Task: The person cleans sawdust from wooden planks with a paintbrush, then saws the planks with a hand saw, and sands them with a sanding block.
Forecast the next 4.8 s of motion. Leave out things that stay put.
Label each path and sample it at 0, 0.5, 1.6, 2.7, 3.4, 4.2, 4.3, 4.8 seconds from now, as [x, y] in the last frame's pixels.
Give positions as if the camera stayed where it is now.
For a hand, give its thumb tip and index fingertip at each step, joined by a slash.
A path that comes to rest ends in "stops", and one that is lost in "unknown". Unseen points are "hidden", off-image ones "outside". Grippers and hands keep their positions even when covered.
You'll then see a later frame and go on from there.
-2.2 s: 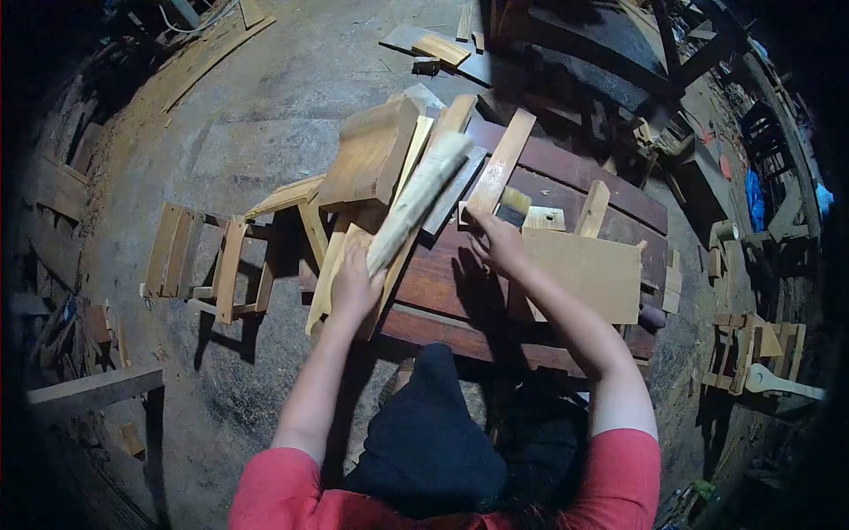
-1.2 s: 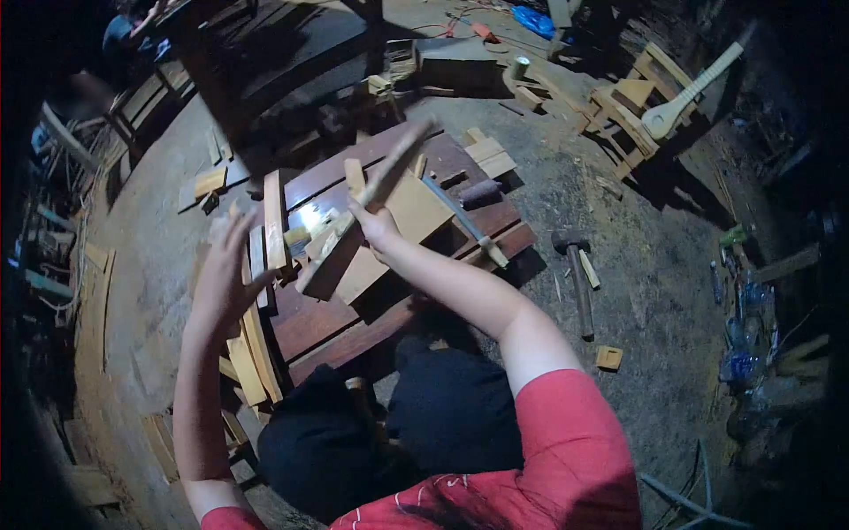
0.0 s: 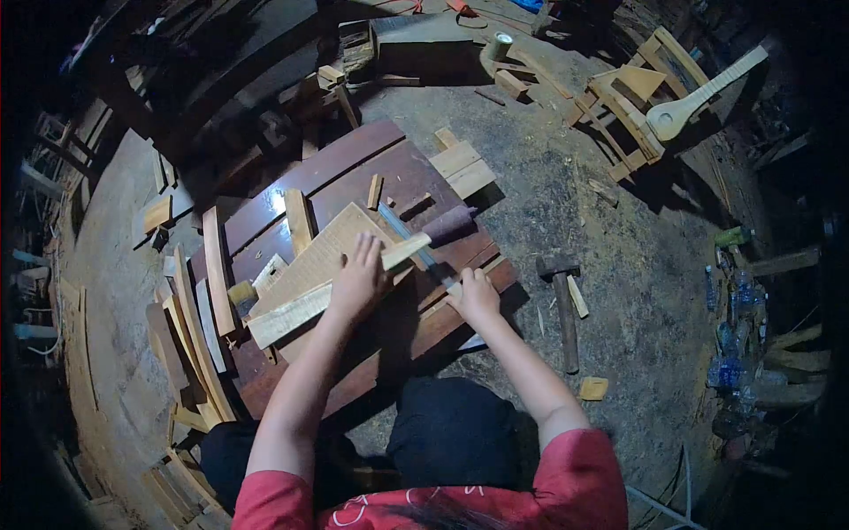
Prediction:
narrow hand saw: [427, 258] [450, 214] [411, 232] [383, 198] [429, 255] [436, 259] [429, 253] [435, 262]
left hand: [388, 277]/[376, 241] [396, 254]/[376, 226] [400, 259]/[388, 232] [399, 244]/[388, 231] [401, 246]/[387, 233] [399, 242]/[386, 229] stops
right hand: [448, 299]/[464, 280] [470, 274]/[474, 268] [420, 259]/[429, 256] [413, 241]/[424, 246] [459, 304]/[468, 307] [467, 301]/[475, 302] [459, 295]/[467, 296] [466, 304]/[472, 302]

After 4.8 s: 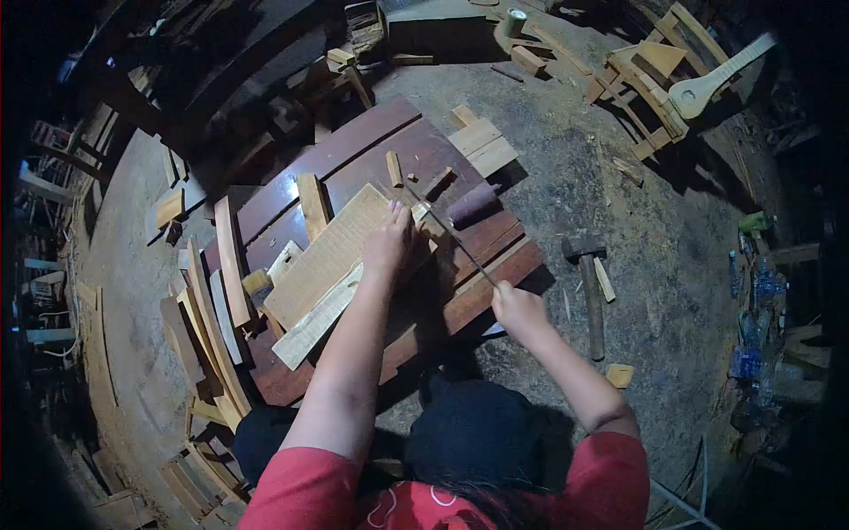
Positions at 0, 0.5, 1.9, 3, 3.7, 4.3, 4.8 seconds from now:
narrow hand saw: [458, 244] [440, 222] [416, 192] [418, 194] [443, 223] [415, 193] [398, 173]
right hand: [491, 288]/[497, 286] [470, 262]/[477, 264] [448, 239]/[459, 242] [445, 233]/[454, 236] [464, 259]/[471, 260] [447, 238]/[457, 240] [436, 222]/[445, 225]

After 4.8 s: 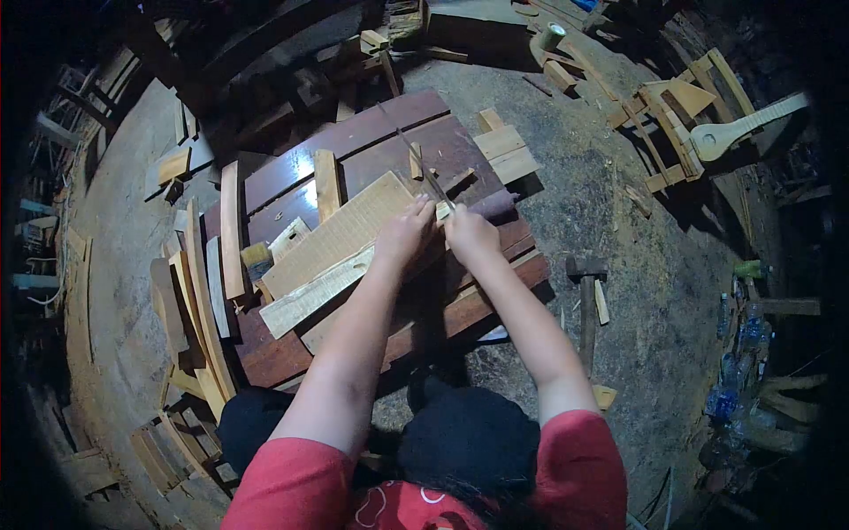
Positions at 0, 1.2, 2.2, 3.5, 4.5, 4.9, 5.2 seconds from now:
narrow hand saw: [424, 166] [443, 196] [482, 260] [482, 260] [435, 187] [478, 250] [464, 219]
right hand: [455, 222]/[462, 226] [459, 228]/[468, 233] [506, 314]/[512, 313] [506, 320]/[513, 320] [462, 229]/[471, 232] [511, 312]/[520, 312] [504, 269]/[513, 273]

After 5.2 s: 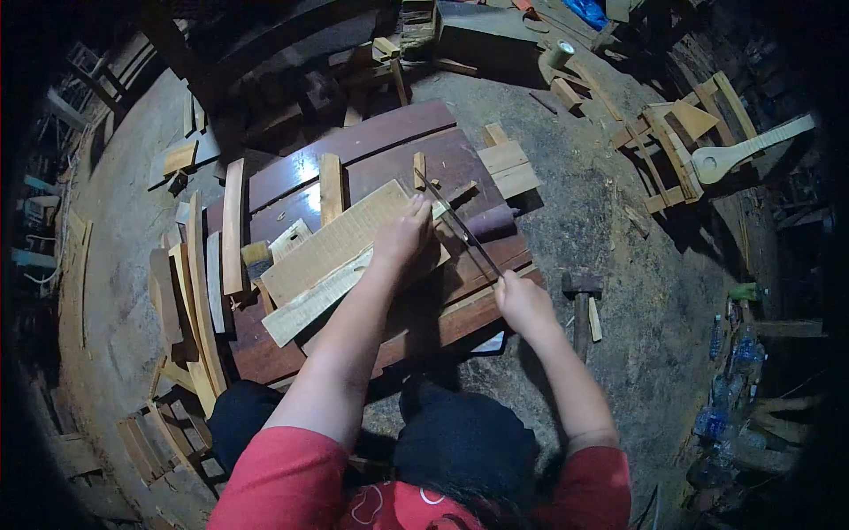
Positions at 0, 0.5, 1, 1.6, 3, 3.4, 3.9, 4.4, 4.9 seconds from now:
pale tapered wooden plank: [348, 276] [348, 274] [348, 271] [348, 273] [348, 273] [352, 271] [340, 274] [360, 262] [360, 262]
narrow hand saw: [464, 231] [449, 214] [430, 185] [425, 180] [422, 171] [498, 283] [545, 275] [521, 273] [508, 327]
left hand: [427, 224]/[422, 205] [434, 221]/[428, 204] [434, 224]/[428, 203] [432, 224]/[430, 202] [430, 221]/[430, 200] [433, 223]/[428, 203] [421, 248]/[413, 203] [328, 294]/[324, 235] [226, 297]/[213, 266]
right hand: [501, 282]/[510, 287] [476, 262]/[483, 263] [452, 221]/[459, 226] [455, 228]/[463, 230] [450, 223]/[460, 225] [527, 343]/[532, 343] [531, 321]/[533, 322] [513, 301]/[531, 285] [482, 227]/[477, 216]

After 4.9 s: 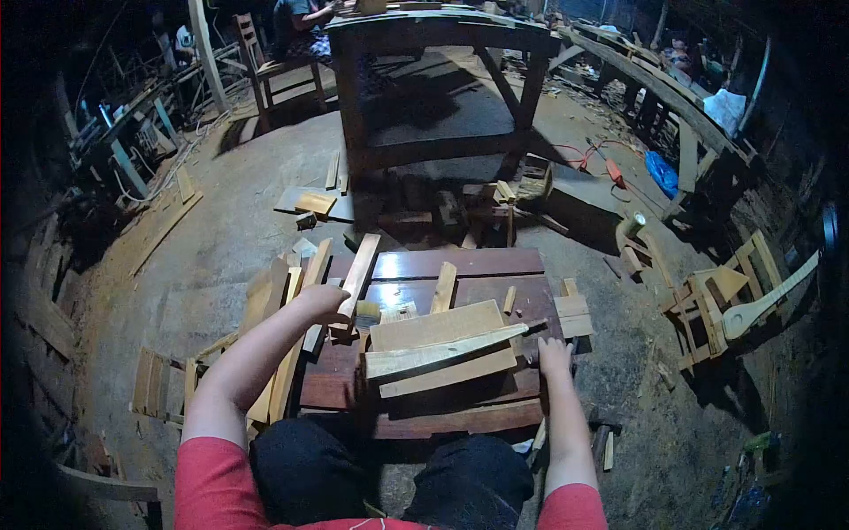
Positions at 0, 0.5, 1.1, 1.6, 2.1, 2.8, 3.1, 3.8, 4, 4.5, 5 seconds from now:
curled maroon sandpaper: [544, 355] [538, 336] [375, 302] [373, 307] [377, 312] [414, 305] [363, 315] [336, 312] [332, 319] [340, 323] [410, 297]
long golden-brown wooden plank: [304, 311] [304, 311] [304, 311] [304, 311] [304, 311] [288, 330] [268, 321] [268, 321] [268, 321] [268, 321] [279, 311]
left hand: [349, 324]/[345, 299] [351, 325]/[349, 305] [358, 276]/[390, 284] [367, 307]/[368, 302] [358, 317]/[347, 307] [287, 403]/[269, 401] [338, 349]/[333, 310] [325, 317]/[324, 319] [325, 318]/[320, 317] [333, 330]/[328, 319] [296, 359]/[285, 355]
right hand: [544, 352]/[541, 344] [534, 346]/[544, 328] [371, 301]/[375, 290] [376, 298]/[381, 294] [386, 321]/[380, 311] [418, 318]/[425, 307] [366, 334]/[372, 314] [384, 282]/[348, 300] [347, 297]/[332, 304] [345, 309]/[341, 307] [408, 309]/[401, 286]

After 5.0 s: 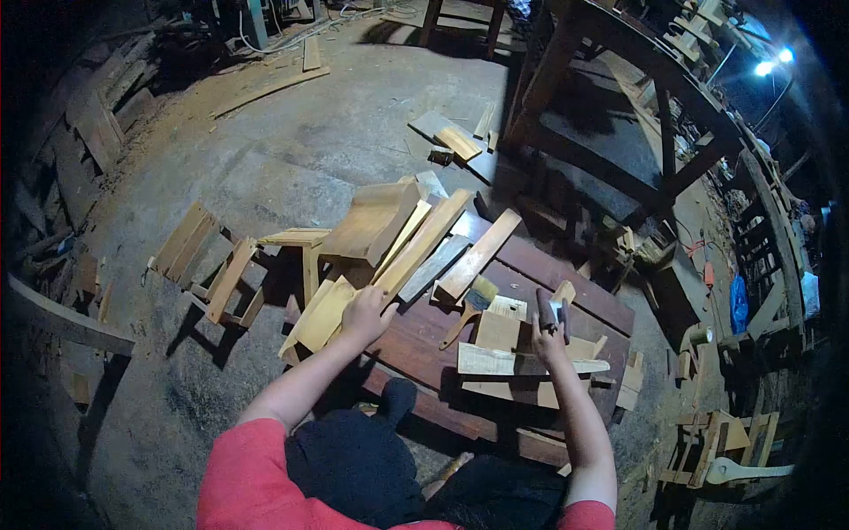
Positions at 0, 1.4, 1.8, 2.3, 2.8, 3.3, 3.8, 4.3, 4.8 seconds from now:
curled maroon sandpaper: [550, 311] [572, 309] [551, 298] [571, 305] [555, 314] [583, 344] [569, 315] stops
long golden-brown wooden plank: [413, 253] [470, 256] [498, 317] [512, 276] [521, 301] [497, 303] [514, 308] [521, 316] [512, 310]
left hand: [395, 308]/[382, 296] [372, 311]/[366, 292] [408, 312]/[423, 295] [393, 259]/[345, 172] [439, 199]/[440, 215] [426, 243]/[426, 229] [445, 300]/[480, 241] [468, 270]/[513, 272] [456, 257]/[499, 266]
right hand: [536, 317]/[542, 293] [548, 313]/[566, 291] [524, 315]/[538, 280] [543, 316]/[568, 282] [518, 329]/[549, 288] [577, 336]/[572, 322] [563, 323]/[548, 295] [564, 329]/[550, 299] [562, 331]/[552, 301]

